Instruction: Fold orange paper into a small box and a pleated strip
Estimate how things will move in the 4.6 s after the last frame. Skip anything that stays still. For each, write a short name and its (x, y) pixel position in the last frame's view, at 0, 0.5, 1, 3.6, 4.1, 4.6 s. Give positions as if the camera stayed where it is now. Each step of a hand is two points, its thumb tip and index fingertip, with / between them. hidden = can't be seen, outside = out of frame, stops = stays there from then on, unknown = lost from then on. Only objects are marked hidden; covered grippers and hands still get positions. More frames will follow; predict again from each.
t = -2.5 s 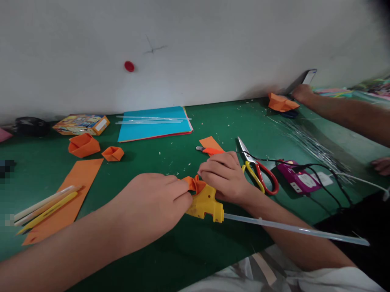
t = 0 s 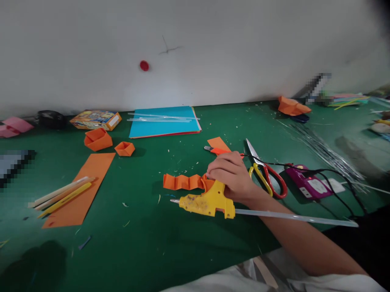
yellow hot glue gun: (209, 203) (213, 196) (211, 200) (218, 182) (204, 162) (211, 153)
right hand: (214, 173)/(210, 180) (208, 173)/(215, 177) (218, 172)/(212, 178) (215, 165)/(222, 172) (212, 171)/(209, 168) (211, 163)/(214, 161)

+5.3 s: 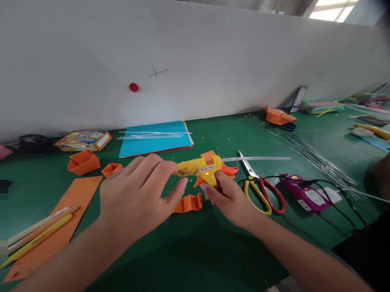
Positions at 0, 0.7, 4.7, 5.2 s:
left hand: (179, 177)/(171, 173) (183, 174)/(180, 172) unknown
right hand: (202, 184)/(209, 190) (202, 184)/(212, 190) (202, 184)/(204, 184) (202, 186)/(204, 185)

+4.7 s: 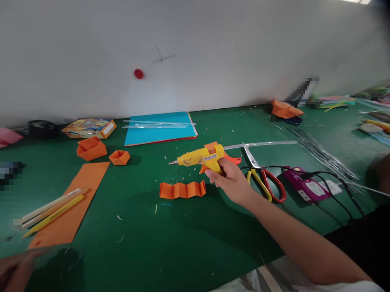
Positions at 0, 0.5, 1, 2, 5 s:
yellow hot glue gun: (204, 157) (204, 157) (197, 160) (205, 155) (204, 159)

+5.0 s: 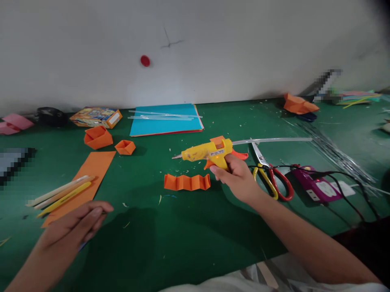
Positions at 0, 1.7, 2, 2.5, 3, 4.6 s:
yellow hot glue gun: (210, 152) (208, 156) stops
left hand: (105, 203)/(113, 212) (134, 192)/(138, 184) (181, 166)/(178, 160) (179, 165)/(180, 160) (180, 166)/(178, 165) (91, 205)/(95, 207)
right hand: (211, 167)/(216, 170) (209, 170)/(215, 172) (208, 171)/(215, 175) (207, 172)/(209, 173) stops

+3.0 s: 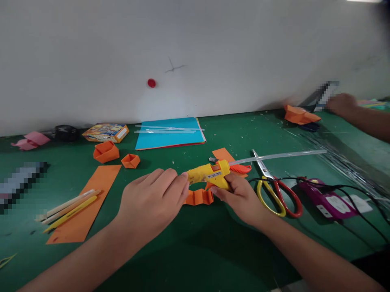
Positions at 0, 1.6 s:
left hand: (183, 181)/(181, 181) (97, 220)/(101, 222)

